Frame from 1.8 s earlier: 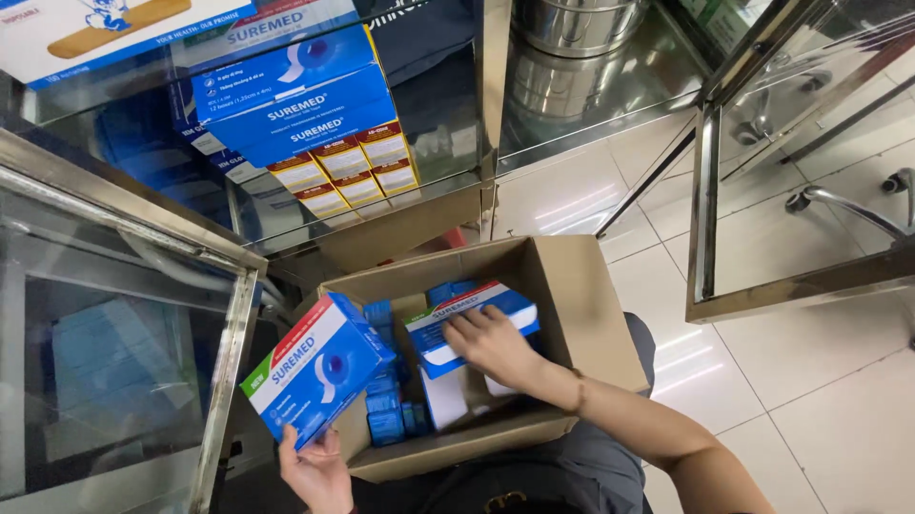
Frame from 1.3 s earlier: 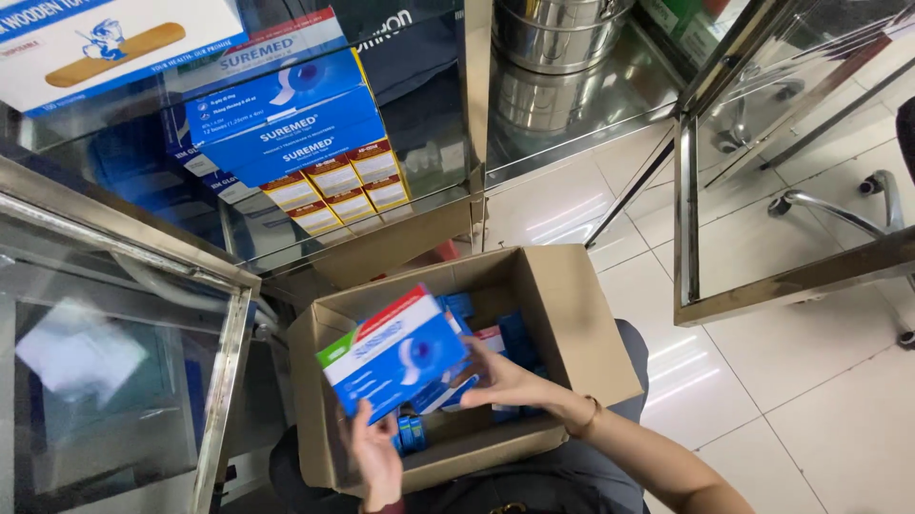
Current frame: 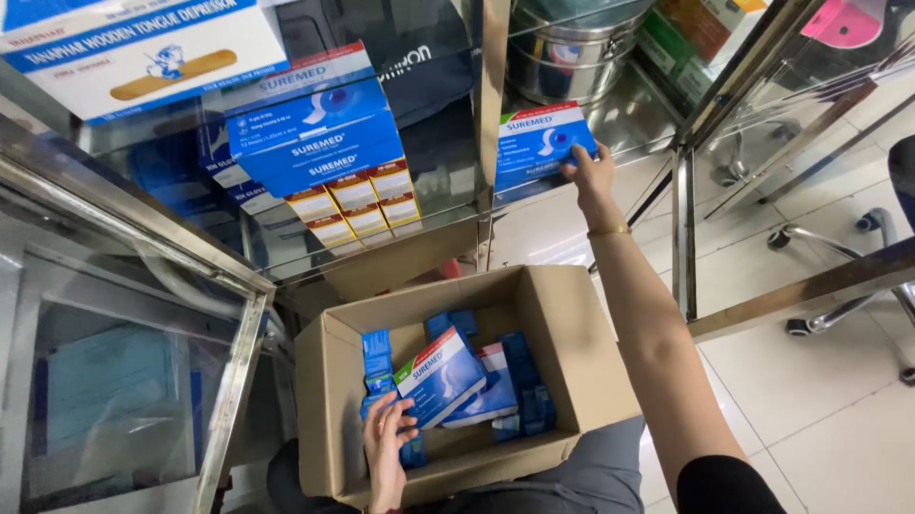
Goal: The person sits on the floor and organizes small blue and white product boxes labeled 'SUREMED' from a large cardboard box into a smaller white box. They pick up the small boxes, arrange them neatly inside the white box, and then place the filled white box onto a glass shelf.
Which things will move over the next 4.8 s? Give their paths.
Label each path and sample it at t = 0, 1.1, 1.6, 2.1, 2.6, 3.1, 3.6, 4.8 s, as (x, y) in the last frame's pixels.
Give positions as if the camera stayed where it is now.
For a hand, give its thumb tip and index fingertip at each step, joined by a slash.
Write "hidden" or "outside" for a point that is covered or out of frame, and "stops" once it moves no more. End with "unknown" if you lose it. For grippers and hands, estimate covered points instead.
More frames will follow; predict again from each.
Suremed display box with white interior: (440, 378) (432, 382) (458, 389) (524, 369) (534, 351) (544, 357) (562, 355) (564, 353)
left hand: (395, 406)/(393, 395) (396, 400)/(386, 393) (390, 393)/(376, 389) (502, 400)/(444, 340) (466, 348)/(489, 355) (466, 353)/(476, 351) (435, 335)/(444, 331) (432, 357)/(436, 339)
right hand: (575, 146)/(585, 138) (460, 375)/(434, 367) (465, 318)/(465, 316) (575, 242)/(575, 240) (562, 358)/(587, 301) (627, 373)/(632, 345) (609, 369)/(633, 336) (614, 381)/(639, 356)

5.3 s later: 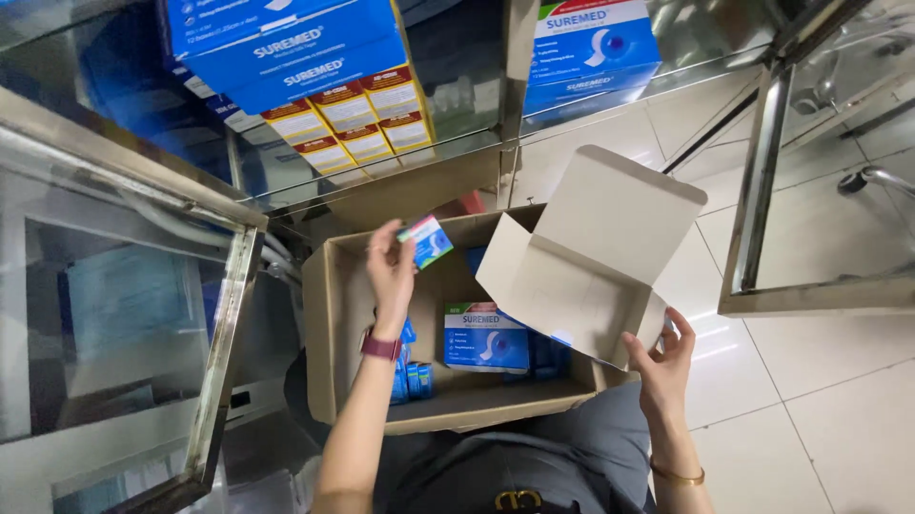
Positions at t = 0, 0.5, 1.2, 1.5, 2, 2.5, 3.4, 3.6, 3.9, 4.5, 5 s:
Suremed display box with white interior: (575, 298) (563, 300) (568, 302) (585, 295) (565, 290) (561, 286) (557, 286) (553, 287) (552, 290) (557, 282) (547, 289)
small blue Suremed tape box: (425, 241) (602, 296) (604, 297) (621, 297) (609, 290) (601, 286) (601, 282) (597, 283) (593, 285) (598, 281) (588, 285)
small blue Suremed tape box: (475, 260) (475, 260) (475, 260) (475, 260) (446, 252) (412, 244) (591, 323) (585, 324) (580, 326) (582, 321) (574, 325)
left hand: (410, 239)/(399, 223) (599, 286)/(587, 262) (387, 244)/(379, 237) (431, 283)/(421, 268) (478, 264)/(475, 244) (415, 257)/(393, 232) (575, 308)/(574, 281) (566, 307)/(567, 285) (411, 264)/(408, 257) (394, 346)/(387, 314) (407, 325)/(404, 312)
right hand: (628, 338)/(669, 311) (616, 335)/(658, 303) (624, 333)/(657, 307) (633, 333)/(671, 312) (622, 324)/(659, 304) (616, 318)/(653, 296) (614, 314)/(652, 295) (612, 312)/(649, 293) (608, 318)/(645, 296) stops

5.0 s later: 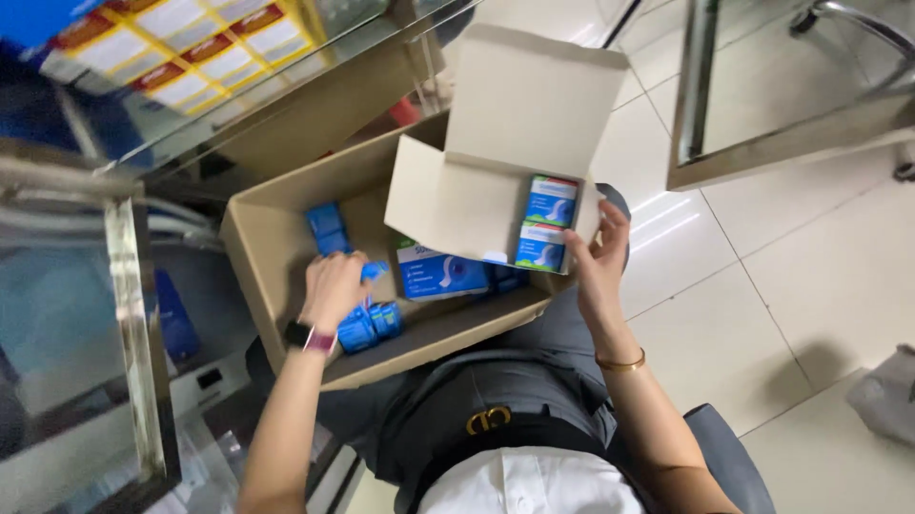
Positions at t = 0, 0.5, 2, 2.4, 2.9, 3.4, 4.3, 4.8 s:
small blue Suremed tape box: (363, 271) (501, 232) (514, 188) stops
small blue Suremed tape box: hidden hidden hidden hidden (353, 275) (358, 280) (480, 225) (485, 231)
left hand: (368, 281)/(362, 269) (473, 244)/(484, 235) (528, 231)/(529, 225) (404, 213)/(396, 199) (353, 278)/(353, 262) (357, 284)/(356, 266) (471, 236)/(456, 210) (473, 229)/(458, 231)

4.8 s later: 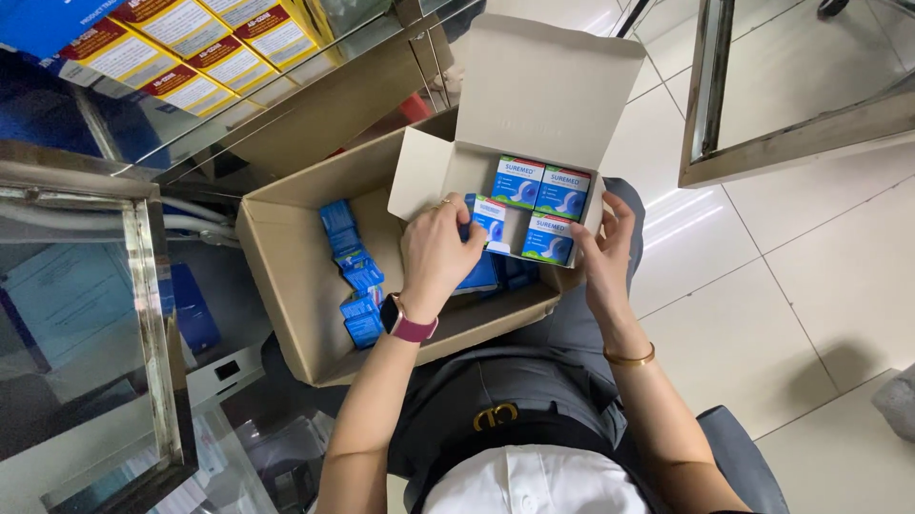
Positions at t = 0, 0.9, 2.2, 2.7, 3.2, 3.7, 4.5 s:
small blue Suremed tape box: (488, 223) (504, 228) hidden hidden (506, 237) stops
small blue Suremed tape box: hidden hidden (524, 205) (554, 205) (472, 190) (476, 176) (474, 179)
left hand: (476, 221)/(460, 222) (354, 217)/(351, 215) (538, 210)/(540, 180) (555, 235)/(537, 191) (492, 214)/(463, 196) (493, 210)/(470, 189) (499, 237)/(494, 224)

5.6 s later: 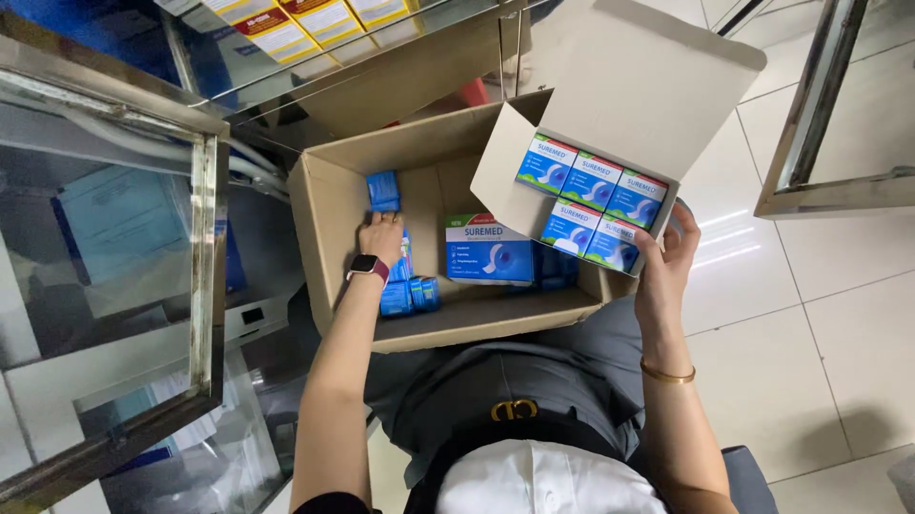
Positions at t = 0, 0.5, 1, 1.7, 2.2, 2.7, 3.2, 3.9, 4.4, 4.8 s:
small blue Suremed tape box: (396, 246) (440, 238) (532, 211) (534, 211) (533, 212) stops
small blue Suremed tape box: (386, 206) (386, 206) (386, 206) (386, 206) (386, 206) (386, 206) (386, 206) (386, 206) (391, 208) (411, 225)
left hand: (395, 240)/(398, 219) (432, 236)/(426, 218) (535, 218)/(515, 206) (538, 231)/(513, 212) (542, 236)/(515, 223) (550, 225)/(520, 212) (514, 218)/(481, 197) (454, 206)/(440, 183) (422, 221)/(385, 201) (428, 235)/(406, 220)

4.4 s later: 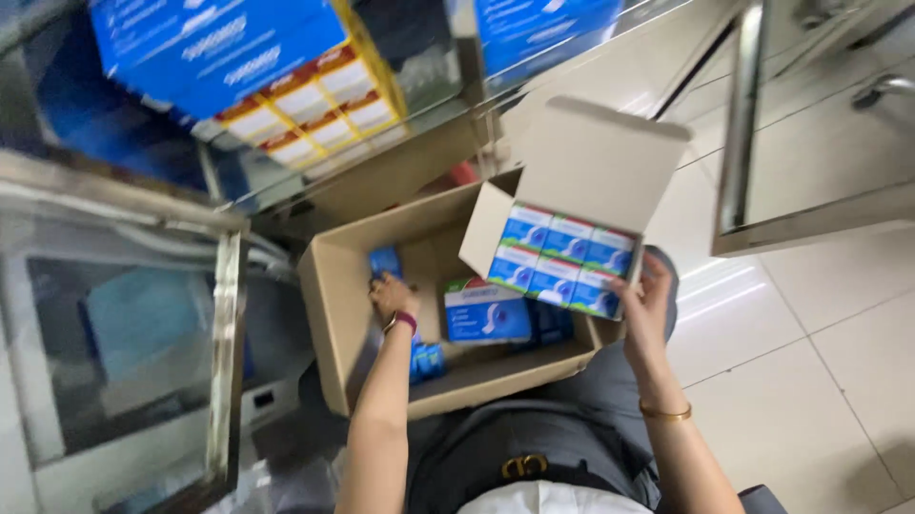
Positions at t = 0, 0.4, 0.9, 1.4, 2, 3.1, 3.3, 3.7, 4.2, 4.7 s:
small blue Suremed tape box: (386, 278) (406, 293) (520, 304) (621, 245) (608, 248) (604, 251) (605, 252) (606, 252) (607, 249) (601, 247)
small blue Suremed tape box: (383, 260) (383, 260) (383, 260) (383, 260) (383, 260) (405, 268) (407, 267) (556, 302) (584, 290) (590, 294)
left hand: (415, 287)/(380, 272) (422, 301)/(400, 288) (507, 330)/(507, 277) (624, 277)/(577, 242) (389, 246)/(370, 237) (413, 284)/(397, 244) (418, 287)/(397, 248) (569, 323)/(539, 292) (579, 313)/(565, 290) (471, 283)/(454, 264)
right hand: (616, 282)/(645, 256) (610, 276)/(642, 252) (612, 280)/(644, 255) (615, 277)/(639, 253) (612, 279)/(638, 255) (614, 280)/(641, 254) (615, 282)/(642, 256) (612, 281)/(640, 257) (613, 278)/(634, 256) (597, 286)/(635, 253)

